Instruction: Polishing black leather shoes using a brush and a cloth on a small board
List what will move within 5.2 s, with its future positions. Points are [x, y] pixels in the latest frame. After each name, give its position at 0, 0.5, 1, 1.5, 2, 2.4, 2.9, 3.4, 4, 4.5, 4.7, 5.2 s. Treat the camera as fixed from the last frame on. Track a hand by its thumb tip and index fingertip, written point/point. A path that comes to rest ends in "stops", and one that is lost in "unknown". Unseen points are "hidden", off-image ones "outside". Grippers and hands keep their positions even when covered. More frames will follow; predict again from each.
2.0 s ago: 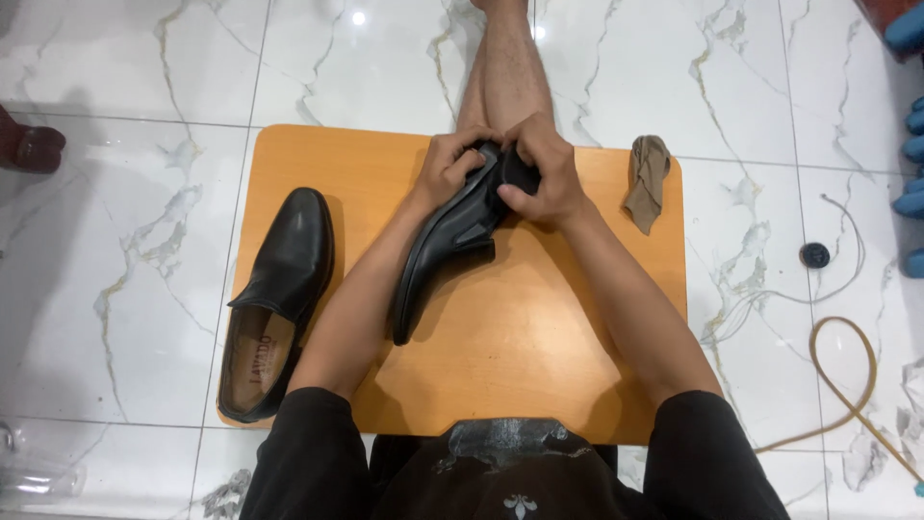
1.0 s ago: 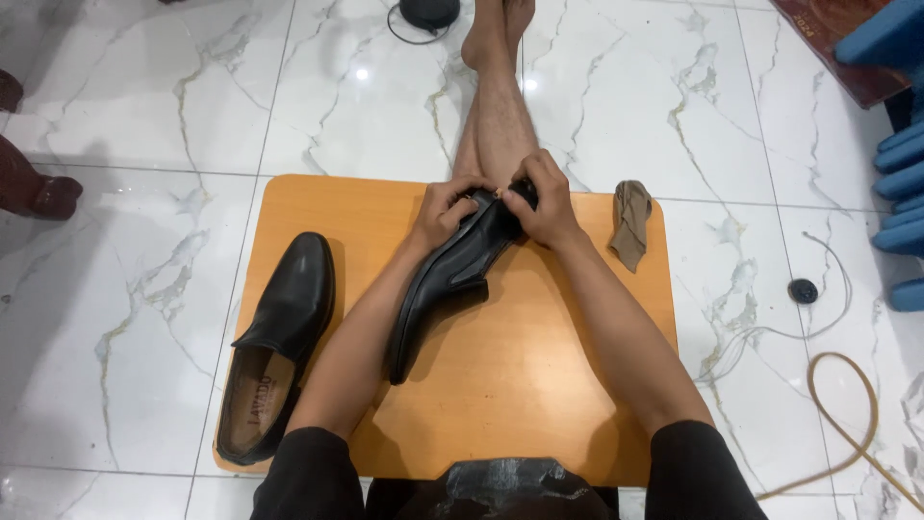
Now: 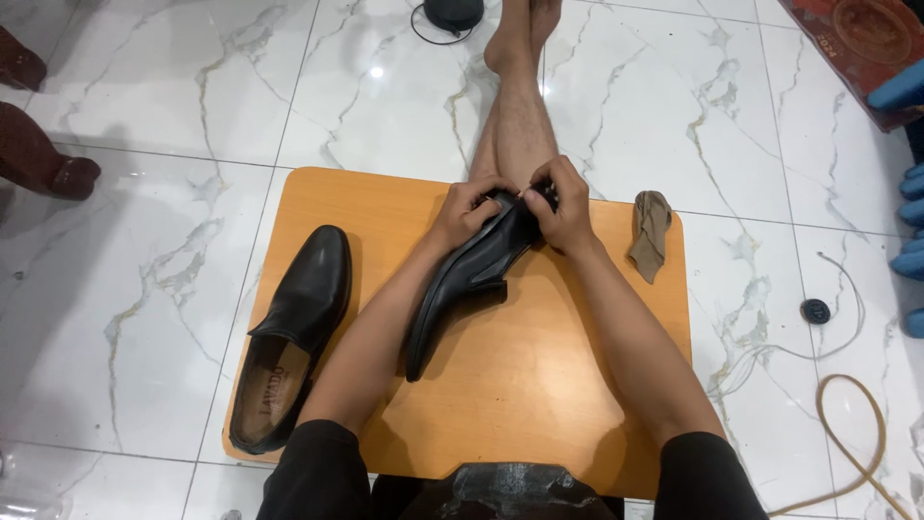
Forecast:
black leather loafer: [465, 277] [464, 276] [465, 279] [460, 283] [463, 283] [462, 285] [453, 289] [454, 288] [436, 294] [433, 302] [432, 306] [453, 286]
black shoe brush: [541, 199] [537, 205] [542, 210] [536, 211] [534, 206] [535, 206] [500, 246] [494, 245] [471, 261] [454, 273] [460, 284] [491, 243]
right hand: [520, 199]/[532, 183] [518, 207]/[522, 192] [530, 196]/[530, 191] [553, 179]/[534, 184] [537, 187]/[524, 182] [530, 191]/[527, 186] [472, 257]/[491, 217] [460, 256]/[488, 226] [444, 264]/[470, 240] [432, 270]/[455, 246] [430, 293]/[455, 262] [462, 257]/[486, 228]

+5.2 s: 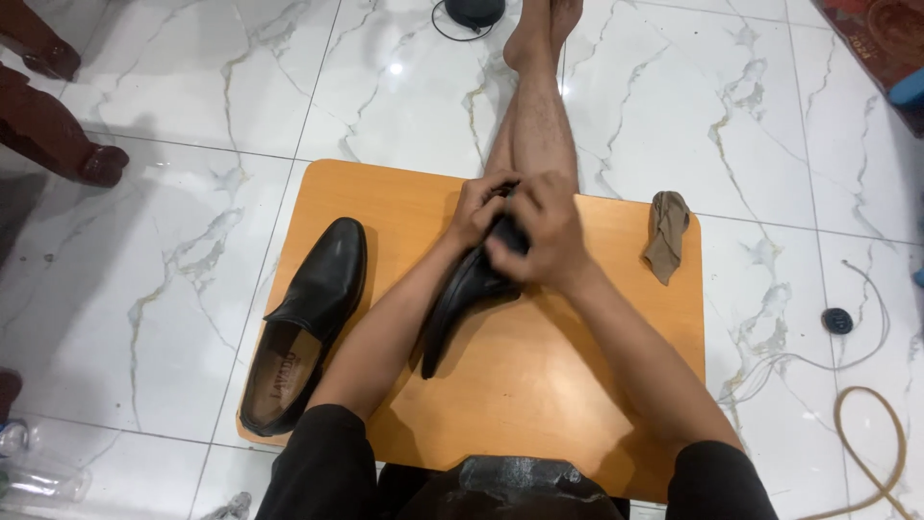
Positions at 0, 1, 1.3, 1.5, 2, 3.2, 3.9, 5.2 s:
black leather loafer: [468, 280] [484, 261] [465, 261] [456, 282] [451, 289] [453, 296] [447, 291] [461, 286]
black shoe brush: [507, 237] [437, 339] [447, 312] [468, 300] [478, 264] [470, 256] [465, 283] [486, 248]
right hand: [477, 250]/[502, 222] [409, 341]/[428, 307] [429, 318]/[454, 289] [439, 315]/[458, 286] [441, 274]/[473, 249] [430, 268]/[461, 239] [429, 305]/[452, 275] [452, 263]/[481, 242]

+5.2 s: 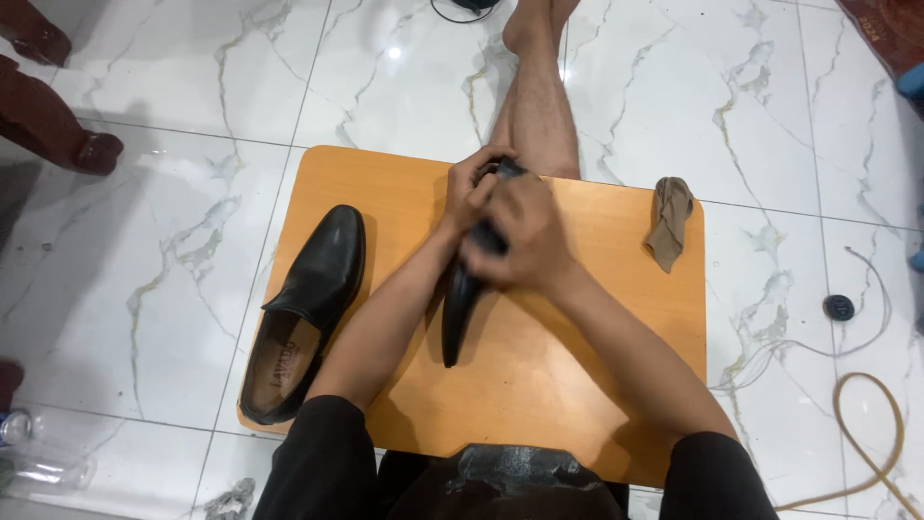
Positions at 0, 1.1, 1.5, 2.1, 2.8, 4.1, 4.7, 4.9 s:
black leather loafer: [462, 274] [463, 266] [480, 261] [482, 259] [481, 256] [483, 261] [470, 247] [470, 249]
black shoe brush: [488, 237] [490, 257] [539, 210] [546, 173] [552, 167] [542, 168] [554, 163] [551, 179]
left hand: [496, 180]/[516, 156] [498, 179]/[517, 156] [502, 181]/[519, 157] [501, 183]/[512, 149] [494, 174]/[499, 149] [512, 187]/[515, 147] [492, 165]/[499, 153] [484, 165]/[497, 149]
right hand: [453, 252]/[483, 231] [458, 265]/[489, 225] [515, 215]/[549, 195] [554, 162]/[550, 156] [570, 155]/[559, 171] [568, 156]/[551, 164] [580, 156]/[556, 154] [552, 166]/[541, 168]

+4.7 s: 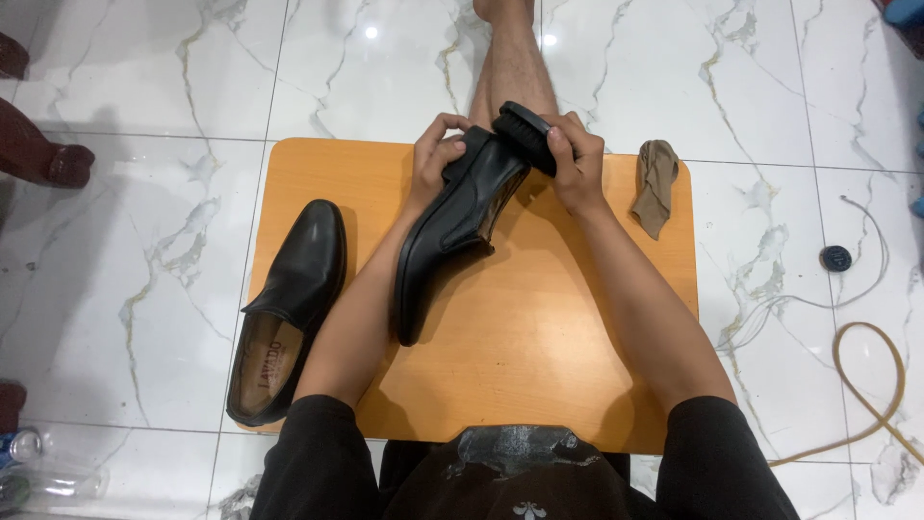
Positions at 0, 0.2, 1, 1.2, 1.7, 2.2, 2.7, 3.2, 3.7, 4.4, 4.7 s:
black shoe brush: [527, 137] [525, 155] [509, 138] [509, 133] [515, 129] [521, 127] [509, 132] [509, 122] [508, 126] [491, 142] [502, 160]
left hand: [463, 145]/[470, 131] [455, 145]/[468, 127] [464, 149]/[473, 127] [463, 147]/[472, 125] [462, 147]/[469, 125] [451, 150]/[464, 126] [449, 152]/[458, 129] [437, 145]/[452, 122] [435, 146]/[448, 122] [447, 154]/[458, 125] [467, 154]/[471, 133]
right hand: [553, 128]/[529, 127] [525, 140]/[514, 144] [539, 129]/[530, 168] [538, 125]/[518, 138] [542, 122]/[544, 158] [551, 126]/[552, 157] [537, 136]/[533, 133] [540, 125]/[539, 158] [538, 126]/[525, 168] [523, 161]/[510, 129] [499, 152]/[511, 139]

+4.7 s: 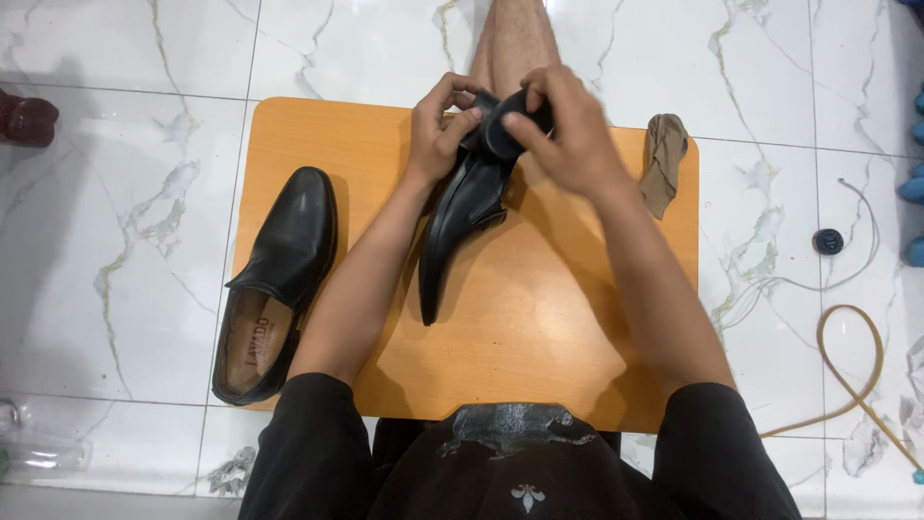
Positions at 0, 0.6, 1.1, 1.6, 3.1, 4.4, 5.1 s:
black leather loafer: [462, 207] [464, 209] [461, 211] [464, 207] [491, 191] [494, 158] [470, 210]
black shoe brush: [515, 124] [519, 140] [528, 135] [532, 121] [555, 95] [569, 104] [537, 113]
left hand: [476, 116]/[481, 93] [488, 124]/[499, 98] [488, 129]/[502, 102] [476, 126]/[491, 96] [504, 120]/[500, 84] [462, 93]/[456, 49] [495, 142]/[504, 136]
right hand: [512, 115]/[526, 101] [497, 150]/[513, 114] [520, 143]/[525, 99] [531, 120]/[522, 87] [569, 84]/[545, 65] [596, 89]/[562, 70] [515, 127]/[510, 87]

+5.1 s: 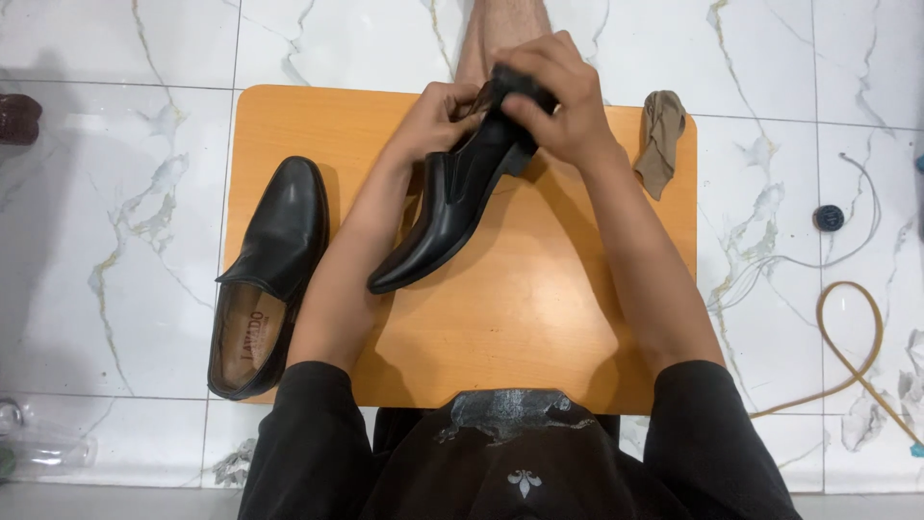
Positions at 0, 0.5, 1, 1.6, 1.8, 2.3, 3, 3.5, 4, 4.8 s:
black leather loafer: [458, 195] [458, 188] [457, 181] [459, 184] [462, 184] [462, 181] [464, 184] [460, 191] [475, 183] [492, 180]
black shoe brush: [521, 91] [528, 72] [522, 85] [529, 90] [539, 86] [542, 83] [535, 86] [509, 123] [547, 90] [570, 85]
left hand: [482, 123]/[491, 117] [474, 127]/[495, 100] [478, 123]/[487, 119] [484, 125]/[491, 123] [484, 125]/[495, 122] [479, 122]/[488, 119] [479, 123]/[492, 113] [493, 111]/[517, 69] [476, 113]/[504, 65] [492, 100]/[512, 70]
right hand: [499, 107]/[492, 64] [517, 86]/[510, 37] [522, 98]/[507, 60] [537, 95]/[513, 64] [534, 101]/[523, 54] [537, 97]/[529, 53] [541, 85]/[528, 53] [481, 153]/[509, 75] [555, 88]/[544, 50] [589, 74]/[567, 66]

